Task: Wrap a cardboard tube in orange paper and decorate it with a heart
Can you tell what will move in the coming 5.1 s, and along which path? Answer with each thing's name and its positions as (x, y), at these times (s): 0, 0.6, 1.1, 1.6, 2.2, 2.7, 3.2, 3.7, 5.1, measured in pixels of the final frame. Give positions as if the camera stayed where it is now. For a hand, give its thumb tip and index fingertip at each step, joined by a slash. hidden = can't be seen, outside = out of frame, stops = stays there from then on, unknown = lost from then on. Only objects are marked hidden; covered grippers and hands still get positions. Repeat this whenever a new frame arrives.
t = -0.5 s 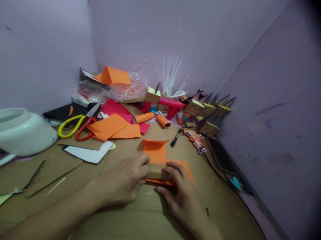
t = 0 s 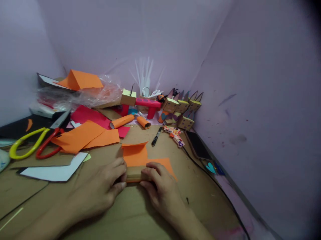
brown cardboard tube: (135, 174) (135, 173) (139, 168) (144, 168) hidden hidden hidden (137, 173) hidden
left hand: (123, 181)/(122, 186) (123, 180)/(126, 176) (135, 171)/(137, 173) (134, 171)/(138, 173) (134, 160)/(135, 167) (131, 156)/(130, 166) (117, 156)/(124, 143) (122, 148)/(128, 149) (139, 176)/(137, 161)
right hand: (145, 181)/(142, 174) (144, 178)/(140, 172) (143, 172)/(140, 169) (162, 171)/(162, 160) (145, 162)/(143, 163) (142, 158)/(144, 164) (142, 159)/(143, 164) (142, 166)/(140, 167) (147, 165)/(143, 163)

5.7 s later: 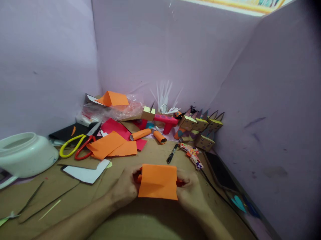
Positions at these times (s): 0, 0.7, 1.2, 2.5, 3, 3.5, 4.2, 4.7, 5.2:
brown cardboard tube: hidden (155, 179) (154, 178) hidden (151, 180) (151, 175) (153, 180) (171, 167) (191, 190)
L-shaped orange paper sheet: (159, 181) (160, 182) (159, 180) (156, 169) (155, 168) (151, 163) (159, 170) (142, 166) (146, 172)
right hand: (160, 184)/(156, 178) (167, 176)/(171, 163) (192, 156)/(184, 162) (164, 150)/(164, 165) (169, 147)/(168, 157) (171, 168)/(177, 182) (159, 185)/(165, 185) (179, 174)/(184, 174) (201, 186)/(197, 185)

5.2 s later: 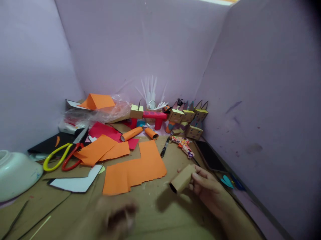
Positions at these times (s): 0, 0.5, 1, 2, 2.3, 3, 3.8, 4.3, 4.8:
brown cardboard tube: (183, 179) (185, 186) (190, 186) (187, 169) (175, 175) (190, 192) (176, 167) (150, 203) (139, 209)
L-shaped orange paper sheet: (138, 171) (140, 178) (146, 185) (151, 183) (148, 188) (141, 199) (150, 180) (149, 180) (140, 180)
left hand: (135, 198)/(136, 194) (137, 170)/(136, 166) (149, 174)/(145, 171) (138, 210)/(159, 198) unknown
right hand: (190, 173)/(188, 173) (193, 177)/(185, 170) (203, 185)/(194, 173) (197, 174)/(191, 167) (185, 179)/(182, 170) (202, 201)/(196, 186) (179, 165)/(180, 164) (162, 207)/(161, 194) (151, 214)/(146, 200)

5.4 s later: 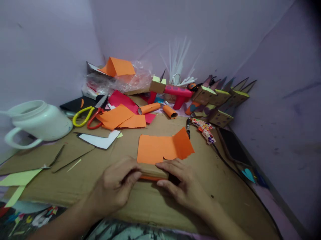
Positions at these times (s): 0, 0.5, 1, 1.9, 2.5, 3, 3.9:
brown cardboard tube: (153, 171) (152, 175) (151, 178) (151, 170) stops
left hand: (136, 173)/(140, 175) (144, 156)/(153, 148) (143, 158)/(152, 151) (143, 158)/(151, 150) (148, 181)/(144, 181) unknown
right hand: (158, 183)/(156, 166) (158, 184)/(155, 171) (156, 186)/(152, 174) (156, 174)/(150, 168) (156, 174)/(150, 166) (174, 150)/(163, 148) (158, 184)/(158, 162)

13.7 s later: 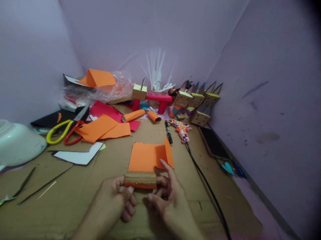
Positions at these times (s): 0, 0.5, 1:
right hand: (148, 194)/(160, 162) (147, 186)/(158, 162) (147, 184)/(158, 164)

